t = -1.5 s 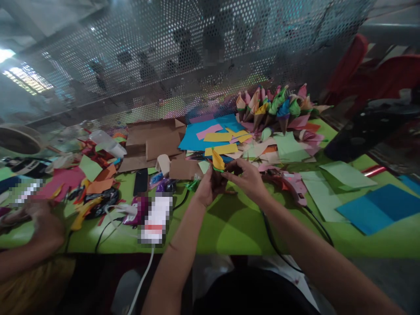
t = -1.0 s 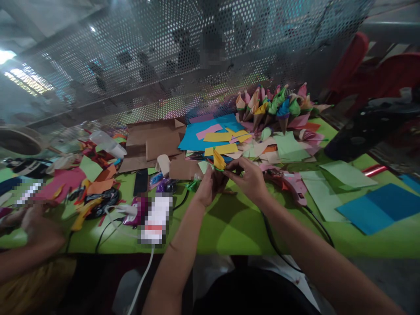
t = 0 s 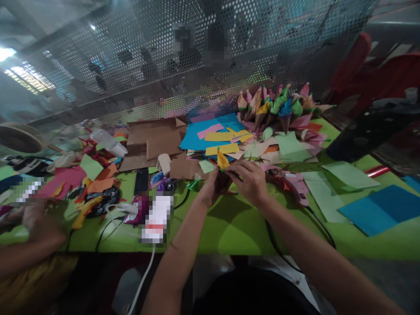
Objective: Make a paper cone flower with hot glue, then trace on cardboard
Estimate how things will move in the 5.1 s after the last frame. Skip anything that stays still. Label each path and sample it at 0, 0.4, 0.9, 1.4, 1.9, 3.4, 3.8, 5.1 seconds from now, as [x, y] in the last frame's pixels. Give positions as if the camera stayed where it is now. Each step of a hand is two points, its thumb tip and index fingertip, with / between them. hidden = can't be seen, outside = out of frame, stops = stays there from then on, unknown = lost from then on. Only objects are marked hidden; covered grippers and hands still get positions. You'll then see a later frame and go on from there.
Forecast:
left hand: [219, 164]/[230, 163] [217, 163]/[230, 163] [216, 161]/[229, 164] [219, 165]/[230, 171] [217, 160]/[227, 175] [217, 160]/[223, 173] stops

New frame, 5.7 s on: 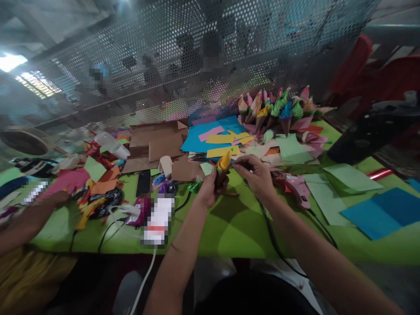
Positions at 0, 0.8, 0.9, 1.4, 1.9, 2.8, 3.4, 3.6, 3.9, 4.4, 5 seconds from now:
left hand: [217, 163]/[225, 176] [219, 166]/[225, 178] [219, 167]/[224, 178] [222, 168]/[223, 178] [225, 169]/[226, 173] [224, 169]/[221, 181] [223, 168]/[222, 179] [225, 169]/[225, 179] [223, 168]/[224, 178] stops
right hand: [233, 166]/[233, 166] [226, 172]/[228, 172] stops

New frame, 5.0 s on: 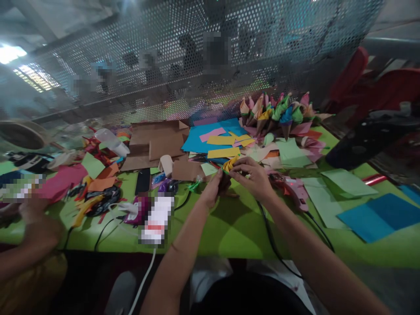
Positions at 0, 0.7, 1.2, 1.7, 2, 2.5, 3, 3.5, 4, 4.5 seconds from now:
left hand: [224, 167]/[225, 178] [229, 171]/[226, 170] [227, 172]/[227, 170] [231, 173]/[230, 171] [236, 178]/[232, 171] [231, 176]/[225, 170] stops
right hand: [229, 172]/[229, 174] [229, 170]/[232, 173] [229, 171]/[233, 171] [230, 169]/[235, 171] [230, 169]/[237, 173] [233, 168]/[233, 166] [231, 168]/[233, 168] [230, 171]/[233, 167] [228, 173]/[235, 172] [229, 172]/[234, 172]

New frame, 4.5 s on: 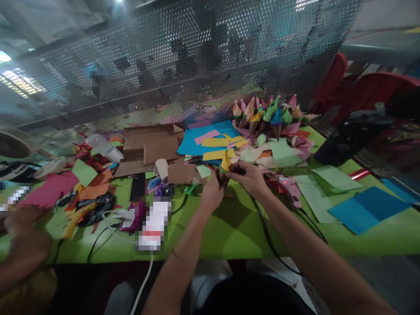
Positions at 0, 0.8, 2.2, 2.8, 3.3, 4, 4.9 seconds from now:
brown paper cone with yellow swirl top: [224, 167] [224, 168] [226, 168] [213, 165] [211, 164] [213, 164] [215, 163]
left hand: [226, 180]/[220, 172] [228, 179]/[224, 174] [229, 179]/[221, 169] [217, 170]/[213, 170] [217, 171]/[212, 170] [218, 172]/[211, 168] [218, 173]/[210, 167]
right hand: [224, 173]/[229, 173] [225, 172]/[230, 174] [226, 173]/[232, 174] [227, 175]/[224, 174] [218, 186]/[216, 178] stops

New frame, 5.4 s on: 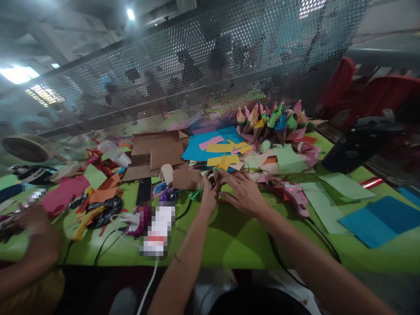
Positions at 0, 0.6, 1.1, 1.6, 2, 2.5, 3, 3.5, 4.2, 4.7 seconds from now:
left hand: [225, 180]/[214, 173] [225, 182]/[213, 171] [223, 182]/[213, 170] [220, 183]/[212, 170] stops

